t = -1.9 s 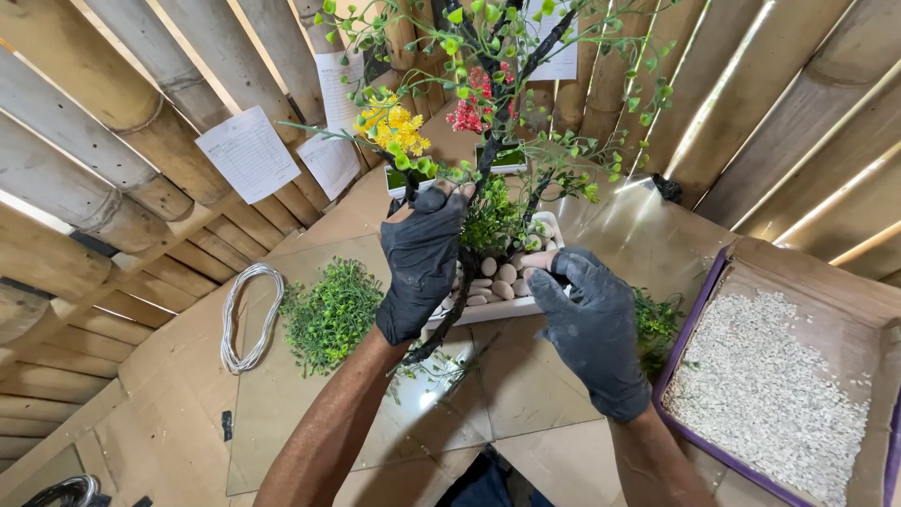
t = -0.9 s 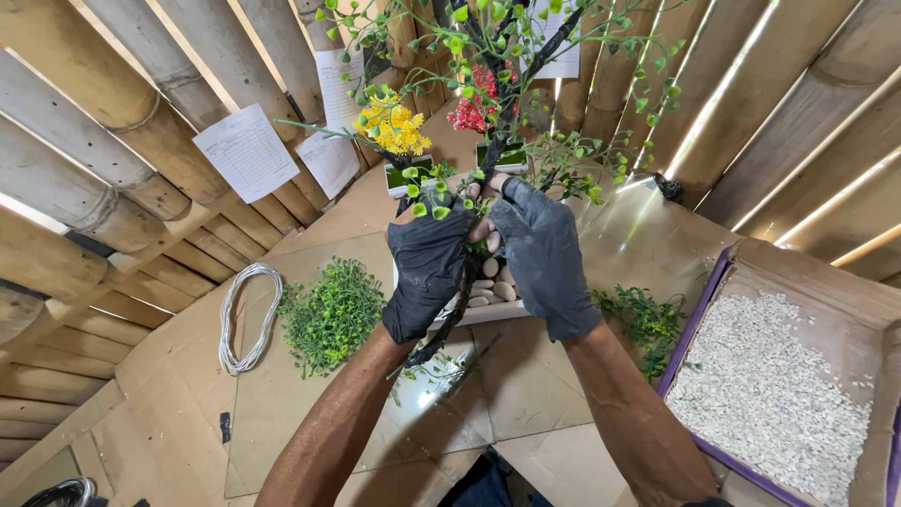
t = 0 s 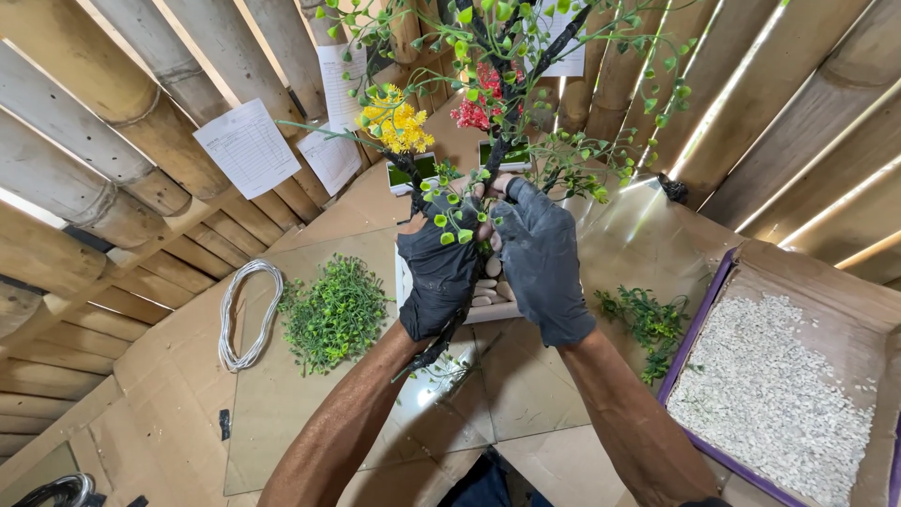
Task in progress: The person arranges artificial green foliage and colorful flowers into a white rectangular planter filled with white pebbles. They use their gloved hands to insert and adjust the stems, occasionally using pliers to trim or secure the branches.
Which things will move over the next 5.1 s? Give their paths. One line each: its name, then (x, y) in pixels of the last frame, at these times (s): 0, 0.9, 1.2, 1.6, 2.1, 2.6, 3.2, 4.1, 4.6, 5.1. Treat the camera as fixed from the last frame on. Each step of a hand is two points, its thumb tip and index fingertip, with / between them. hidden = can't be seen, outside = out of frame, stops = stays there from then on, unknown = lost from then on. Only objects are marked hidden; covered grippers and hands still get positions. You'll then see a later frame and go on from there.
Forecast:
round-leaf green artificial sprig: (453, 214) (419, 192) (416, 193) (418, 196) (397, 178) (385, 156) (410, 174) (423, 202) (415, 198) (386, 186)
left hand: (488, 217)/(469, 205) (499, 213)/(471, 193) (500, 216)/(469, 191) (500, 217)/(465, 188) (496, 236)/(465, 186) (458, 179)/(463, 196) (466, 170)/(466, 183) (468, 191)/(456, 191) (467, 195)/(447, 187) (469, 198)/(435, 178)

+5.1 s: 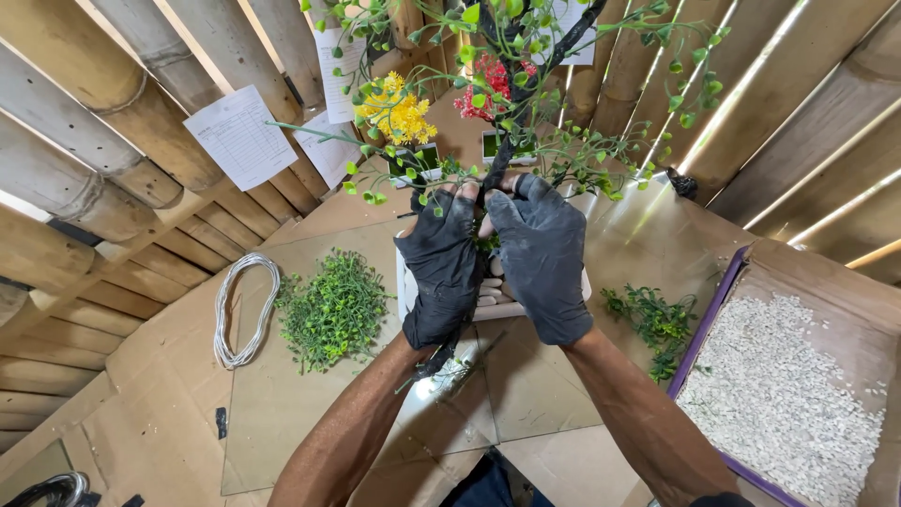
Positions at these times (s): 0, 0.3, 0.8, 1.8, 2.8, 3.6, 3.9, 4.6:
round-leaf green artificial sprig: (394, 180) (442, 222) (443, 220) (446, 203) (436, 160) (434, 193) stops
left hand: (481, 193)/(445, 172) (486, 211)/(454, 183) (474, 202)/(442, 183) (486, 216)/(470, 181) (486, 200)/(482, 169) (477, 204)/(473, 192) (416, 256)/(429, 235) (427, 405)/(418, 397)
right hand: (495, 187)/(493, 177) (493, 189)/(498, 182) (489, 186)/(501, 176) (495, 180)/(498, 164) (555, 299)/(547, 267) (607, 367)/(589, 345) (591, 392)/(582, 377) (557, 398)/(570, 401)

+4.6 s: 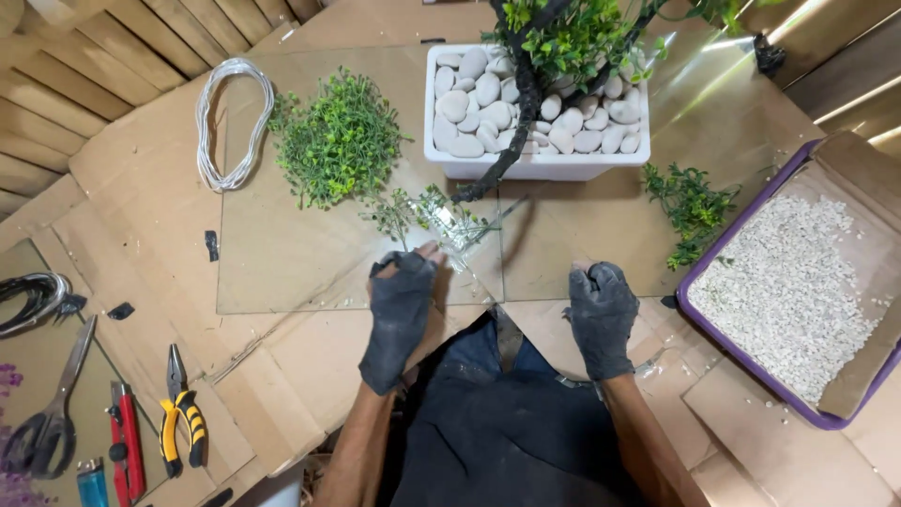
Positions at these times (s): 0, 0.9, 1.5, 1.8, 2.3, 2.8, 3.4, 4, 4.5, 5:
round-leaf green artificial sprig: (465, 227) (465, 227) (465, 227) (465, 227) (480, 232) (483, 228) (493, 214) (576, 162) (474, 219) (420, 264)
left hand: (443, 254)/(432, 245) (459, 242)/(463, 237) (459, 257)/(453, 236) (450, 254)/(446, 238) (435, 264)/(438, 245) (422, 250)/(426, 224) (433, 248)/(430, 227) (464, 260)/(455, 242) (513, 310)/(514, 299) (502, 299)/(482, 296)
right hand: (575, 267)/(586, 271) (506, 242)/(505, 235) (517, 252)/(505, 237) (507, 249)/(493, 240) (507, 251)/(498, 238) (532, 262)/(516, 232) (544, 238)/(522, 217) (562, 225)/(555, 217) (538, 281)/(547, 265) (497, 300)/(502, 299)

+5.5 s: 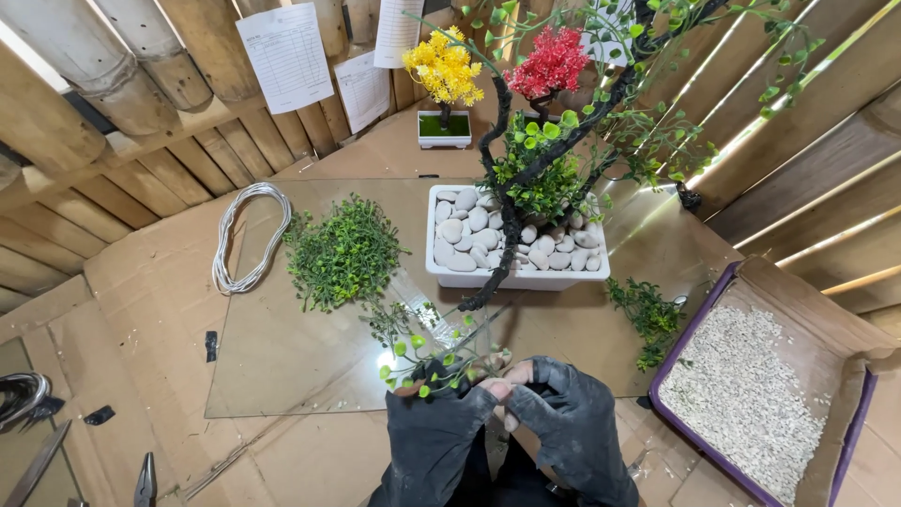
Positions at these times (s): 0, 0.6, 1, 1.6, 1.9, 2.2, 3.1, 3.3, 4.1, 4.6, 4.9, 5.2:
round-leaf green artificial sprig: (428, 362) (427, 337) (458, 214) (491, 186) hidden hidden hidden hidden hidden hidden hidden hidden
left hand: (495, 386)/(446, 379) (515, 358)/(507, 362) (446, 251)/(423, 279) (482, 215)/(468, 222) (493, 182)/(491, 183) (515, 168)/(516, 163) (513, 184)/(512, 155) (521, 156)/(524, 131) (518, 158)/(525, 135) (518, 168)/(524, 146) (519, 170)/(532, 151) (521, 174)/(531, 152)
right hand: (502, 387)/(503, 383) (509, 387)/(504, 377) (536, 342)/(534, 329) (551, 365)/(549, 361) stops

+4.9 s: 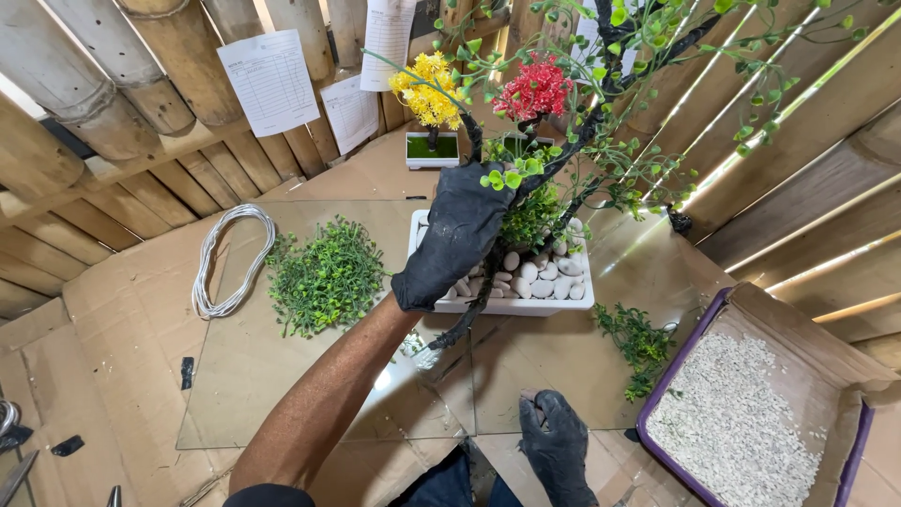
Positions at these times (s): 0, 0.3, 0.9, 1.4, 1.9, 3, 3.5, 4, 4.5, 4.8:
left hand: (499, 207)/(512, 188) (501, 210)/(511, 188) (513, 196)/(512, 170) (518, 196)/(516, 171) (513, 201)/(510, 172) (508, 203)/(506, 170) (510, 209)/(504, 174) (507, 213)/(501, 191) (490, 225)/(498, 197) (489, 225)/(503, 200)
right hand: (525, 402)/(528, 395) (530, 402)/(533, 396) (520, 252)/(528, 240) (519, 197)/(526, 195) (527, 195)/(534, 188) (523, 198)/(532, 194) (526, 196)/(537, 187) (523, 212)/(529, 199) (564, 336)/(551, 328) (550, 390)/(545, 394)

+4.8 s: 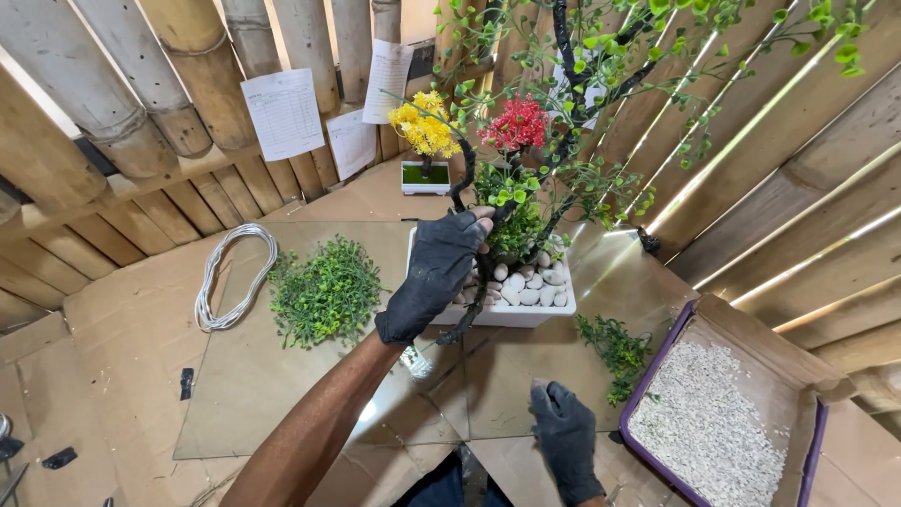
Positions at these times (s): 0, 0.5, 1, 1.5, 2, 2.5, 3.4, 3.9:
left hand: (485, 225)/(495, 207) (482, 240)/(491, 211) (456, 254)/(467, 234) (391, 359)/(391, 340) (397, 377)/(392, 361) (402, 368)/(399, 359) (389, 374)/(399, 358) (402, 371)/(400, 362)
right hand: (538, 386)/(534, 392) (525, 402)/(527, 397) (524, 402)/(529, 396) (529, 409)/(532, 401) (532, 401)/(537, 413) (528, 403)/(533, 418) (540, 406)/(556, 438) (535, 411)/(545, 433)

